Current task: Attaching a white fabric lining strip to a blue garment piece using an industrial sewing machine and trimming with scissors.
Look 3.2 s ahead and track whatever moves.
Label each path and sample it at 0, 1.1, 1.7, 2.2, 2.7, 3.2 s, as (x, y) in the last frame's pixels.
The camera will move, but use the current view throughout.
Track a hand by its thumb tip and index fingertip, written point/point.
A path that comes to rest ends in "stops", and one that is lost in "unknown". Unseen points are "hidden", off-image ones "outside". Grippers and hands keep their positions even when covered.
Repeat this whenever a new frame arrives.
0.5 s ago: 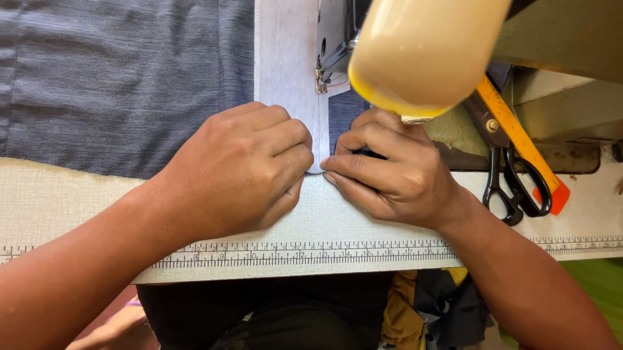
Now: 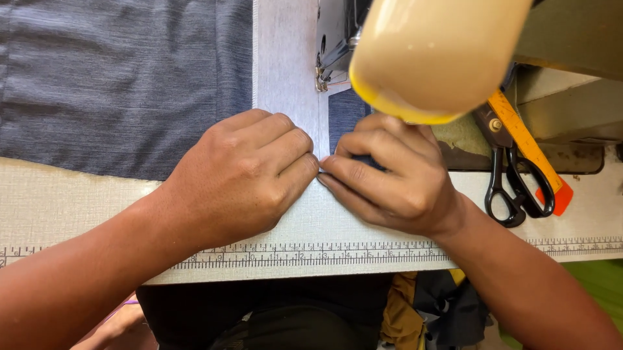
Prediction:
blue garment piece: (136, 83) (126, 60) (121, 38) (107, 11) outside outside
white fabric lining strip: (287, 70) (284, 17) outside outside outside outside
left hand: (310, 150)/(287, 177) (295, 147)/(289, 102) (296, 135)/(287, 94) (302, 121)/(303, 69) (298, 137)/(283, 94) (299, 102)/(319, 28)
right hand: (318, 166)/(329, 159) (329, 169)/(319, 159) (323, 168)/(316, 155) (323, 173)/(323, 146) (320, 184)/(325, 151) (319, 173)/(330, 136)

